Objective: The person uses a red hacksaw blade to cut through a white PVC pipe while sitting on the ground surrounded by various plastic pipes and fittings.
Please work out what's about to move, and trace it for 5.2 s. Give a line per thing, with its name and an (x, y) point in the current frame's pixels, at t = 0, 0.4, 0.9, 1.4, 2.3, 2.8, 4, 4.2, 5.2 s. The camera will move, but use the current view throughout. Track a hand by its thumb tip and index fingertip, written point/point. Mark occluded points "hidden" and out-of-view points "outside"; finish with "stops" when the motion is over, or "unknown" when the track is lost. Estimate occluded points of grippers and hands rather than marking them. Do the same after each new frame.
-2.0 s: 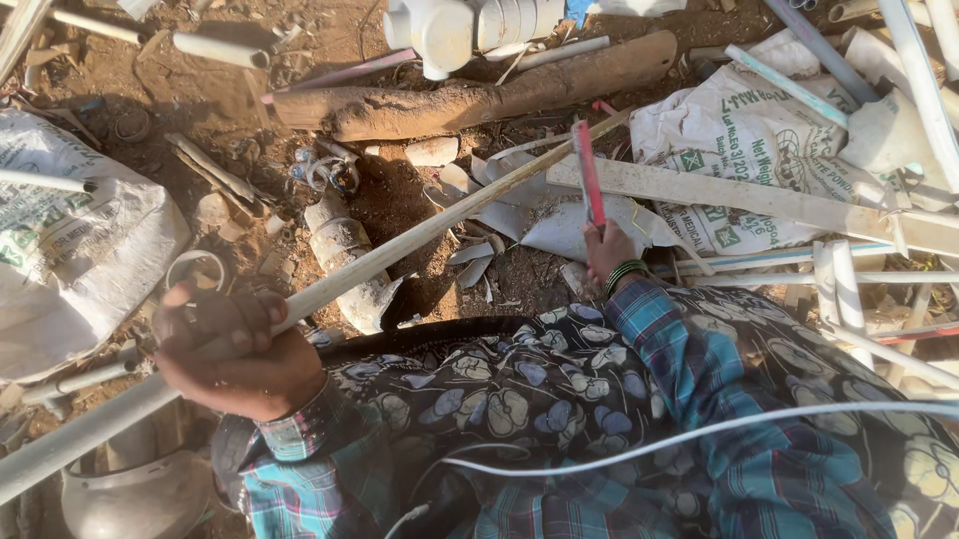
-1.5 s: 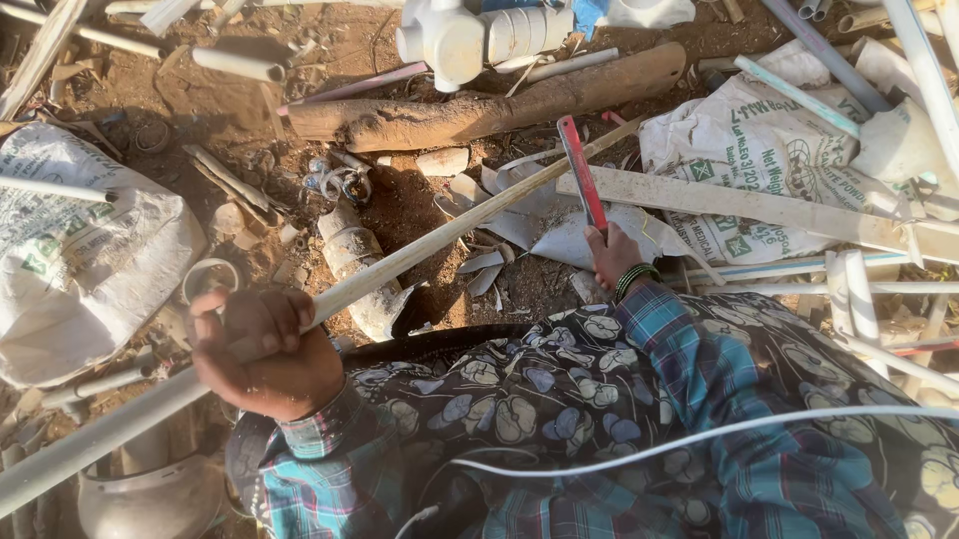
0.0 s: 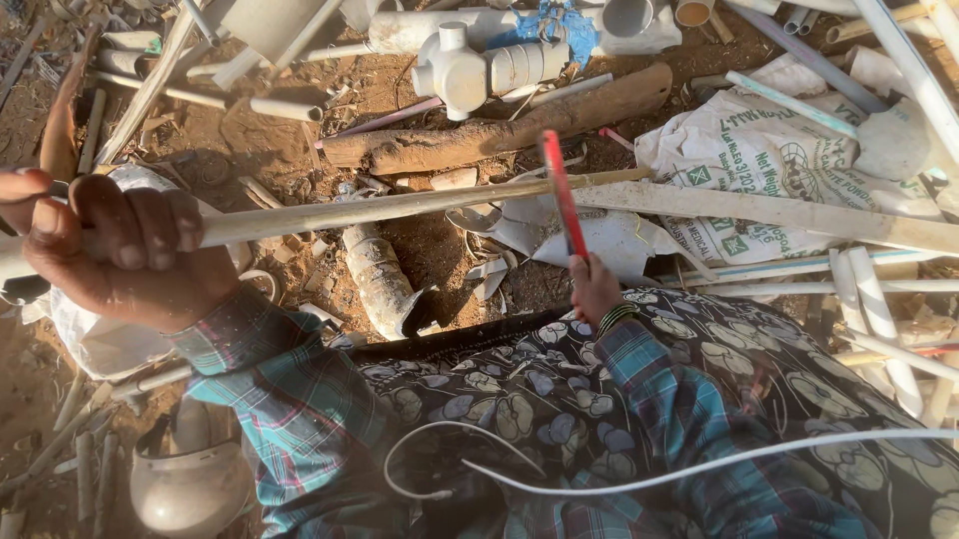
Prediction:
long white PVC pipe: (330, 214) (336, 220) (335, 227) (334, 238) (320, 237) (321, 233) (356, 228) (349, 237) (374, 232)
red hacksaw blade: (565, 198) (522, 199) (543, 194) (532, 212) (545, 209) (576, 219) (486, 219) (599, 228) (579, 221)
left hand: (22, 230)/(78, 210) (1, 257)/(43, 232) (12, 265)/(40, 236) (50, 257)/(71, 214) (74, 238)/(91, 222) (54, 234)/(96, 222) (63, 253)/(124, 274) (55, 264)/(116, 277) (75, 267)/(130, 274)
right hand: (569, 255)/(567, 266) (544, 263)/(548, 265) (557, 257)/(559, 266) (547, 271)/(548, 279) (554, 270)/(556, 270) (577, 272)/(577, 282) (521, 300)/(523, 284) (588, 271)/(584, 283) (578, 272)/(571, 286)

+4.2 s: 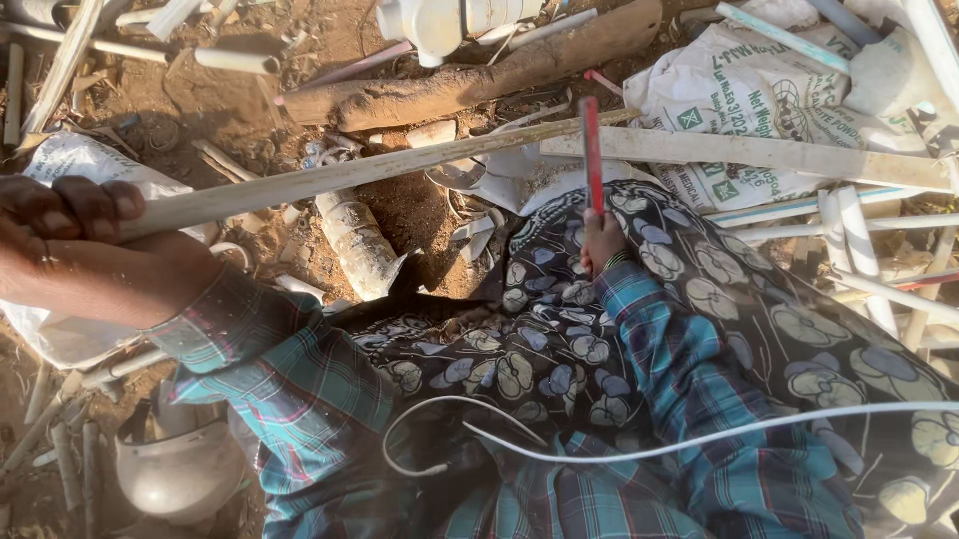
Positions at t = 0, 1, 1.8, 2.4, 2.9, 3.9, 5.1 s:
long white PVC pipe: (321, 180) (349, 174) (326, 177) (333, 170) (339, 173) (322, 158) (321, 162)
red hacksaw blade: (593, 157) (573, 151) (598, 141) (502, 138) (469, 146) (495, 137) (494, 130)
left hand: outside/(53, 240) (3, 232)/(72, 236) outside/(38, 237) outside/(76, 254) outside/(58, 261) outside/(47, 200) outside/(66, 234)
right hand: (583, 204)/(578, 217) (573, 206)/(566, 222) (587, 192)/(585, 210) (531, 225)/(528, 222) (517, 235)/(511, 225) (514, 211)/(520, 208) (520, 222)/(513, 225)

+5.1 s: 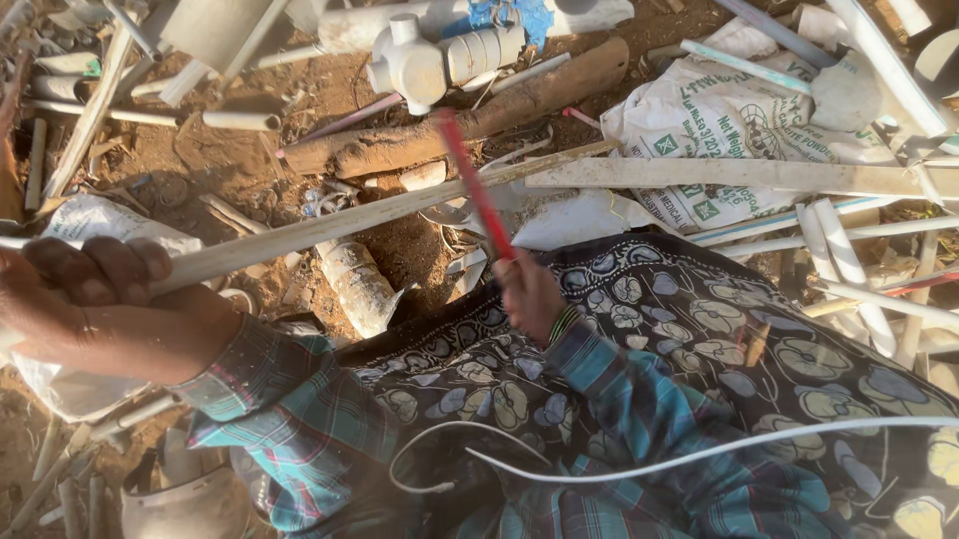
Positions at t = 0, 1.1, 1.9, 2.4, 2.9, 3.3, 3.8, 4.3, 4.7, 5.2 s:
long white PVC pipe: (315, 229) (305, 238) (277, 259) (280, 254) (275, 257) (283, 270) (300, 268) (314, 272) (322, 269) (332, 298)
red hacksaw blade: (475, 186) (374, 243) (500, 213) (499, 201) (494, 203) (556, 223) (533, 226) (514, 220) (558, 226) (559, 223)
left hand: (0, 279)/(84, 313) (25, 260)/(50, 255) (57, 252)/(17, 256) (108, 251)/(77, 248) (108, 258)/(59, 254) (95, 277)/(44, 286) (96, 277)/(52, 299) (114, 333)/(100, 325) (96, 361)/(98, 360) (139, 416)/(137, 421)
right hand: (506, 268)/(501, 271) (447, 314)/(455, 302) (510, 281)/(514, 279) (521, 275)/(521, 276) (524, 284)/(524, 286) (566, 278)/(564, 300) (553, 296)/(551, 308) (544, 301)/(540, 302) (580, 286)/(577, 303) (571, 289)/(571, 303)

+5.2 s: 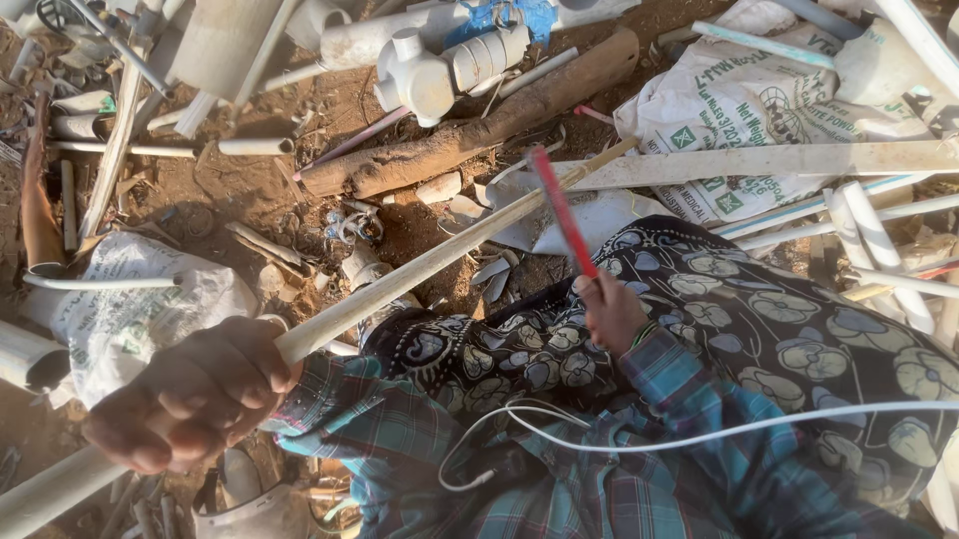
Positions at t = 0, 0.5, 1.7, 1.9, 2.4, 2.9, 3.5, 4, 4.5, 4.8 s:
long white PVC pipe: (339, 316) (340, 300) (324, 267) (326, 267) (326, 271) (300, 264) (289, 271) (293, 274) (295, 258) (298, 264)
red hacksaw blade: (563, 211) (507, 225) (574, 223) (412, 327) (462, 234) (472, 207) (443, 222) (451, 230) (470, 219) (486, 210)
left hand: (173, 444)/(171, 449) (162, 434)/(147, 442) (99, 334)/(77, 326) (93, 329)/(60, 322) (184, 293)/(175, 289) (155, 294)/(134, 272) (155, 291)/(150, 271) (154, 289)/(148, 275) (145, 274)/(132, 261) (133, 281)/(127, 270)
right hand: (579, 277)/(582, 289) (546, 307)/(546, 315) (586, 262)/(589, 278) (494, 359)/(505, 350) (519, 326)/(518, 311) (512, 285)/(518, 287) (490, 288)/(495, 272) (494, 290)/(496, 288) (506, 287)/(508, 279) (517, 280)/(521, 282)

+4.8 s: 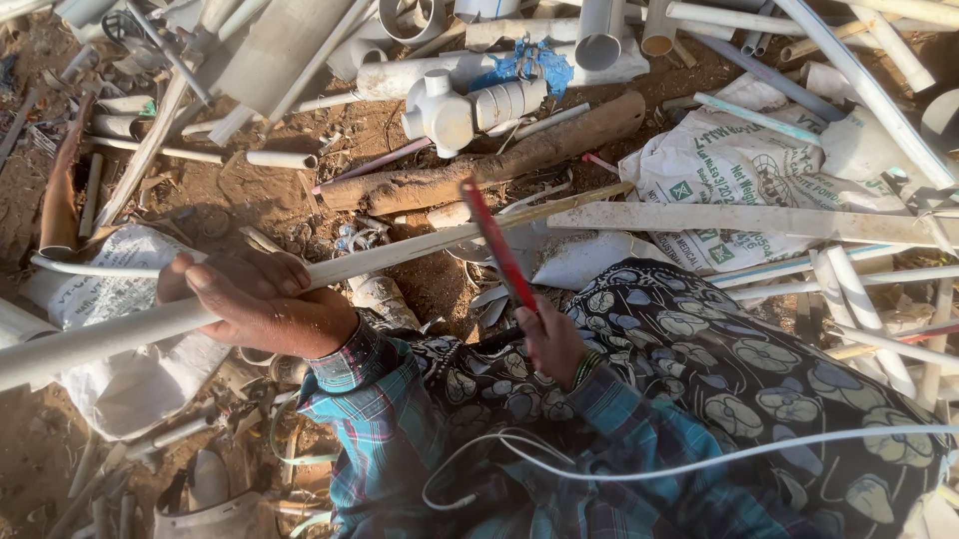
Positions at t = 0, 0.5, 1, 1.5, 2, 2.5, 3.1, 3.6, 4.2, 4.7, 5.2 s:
long white PVC pipe: (336, 268) (339, 262) (347, 269) (351, 278) (351, 282) (345, 266) (343, 270) (345, 263) (356, 267) (365, 265) (335, 245)
red hacksaw blade: (499, 246) (484, 246) (486, 243) (480, 248) (462, 257) (472, 257) (562, 246) (560, 243) (487, 254) (470, 238) (407, 247)
left hand: (195, 264)/(186, 255) (196, 279)/(198, 267) (207, 300)/(215, 290) (256, 299)/(225, 295) (219, 282)/(189, 274) (216, 262)/(191, 257) (199, 297)/(191, 261) (209, 291)/(189, 265) (220, 292)/(208, 256) (233, 314)/(237, 277) (197, 256)/(191, 226)
right hand: (522, 313)/(524, 317) (522, 318)/(520, 311) (521, 320)/(519, 310) (519, 319)/(519, 309) (498, 331)/(501, 318) (503, 324)/(506, 319) (553, 294)/(556, 301) (558, 294)/(566, 301) (522, 325)/(523, 321) (503, 334)/(499, 318) (471, 330)/(476, 318)

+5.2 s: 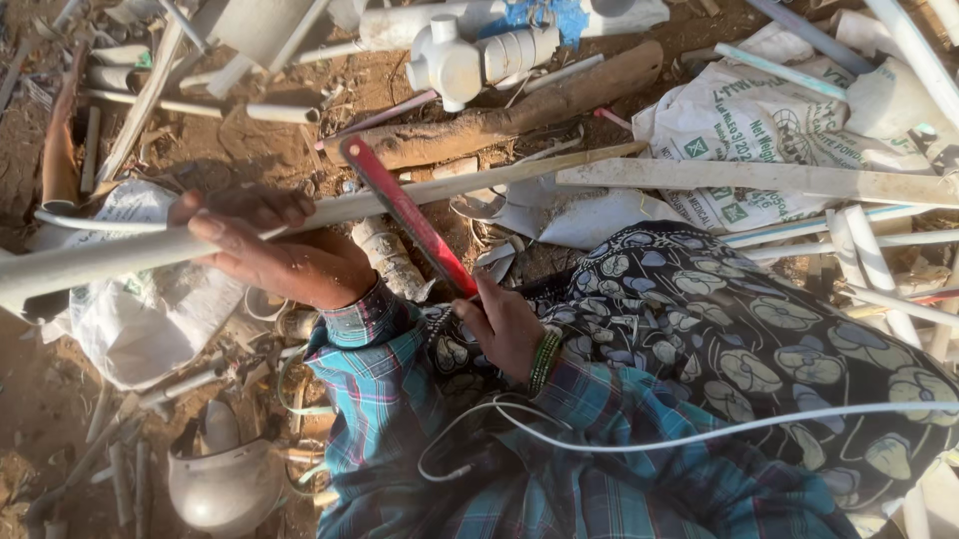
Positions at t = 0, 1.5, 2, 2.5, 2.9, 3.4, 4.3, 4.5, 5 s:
long white PVC pipe: (336, 211) (340, 238) (350, 243) (346, 232) (351, 240) (358, 229) (373, 239) (370, 231) (354, 226)
red hacksaw blade: (411, 217) (436, 212) (459, 214) (492, 211) (475, 220) (519, 202) (491, 209) (575, 194) (545, 200)
left hand: (192, 220)/(185, 189) (229, 252)/(222, 222) (242, 252)/(264, 242) (204, 236)/(241, 231) (202, 231)/(235, 220) (198, 232)/(242, 226) (240, 274)/(272, 266) (216, 250)/(261, 238) (200, 218)/(228, 219)
right hand: (476, 303)/(481, 290) (475, 284)/(482, 275) (498, 283)/(503, 275) (522, 271)/(524, 259) (510, 284)/(518, 278) (540, 261)/(550, 257) (520, 269)/(525, 258) (571, 246)/(575, 257) (540, 257)/(546, 267)

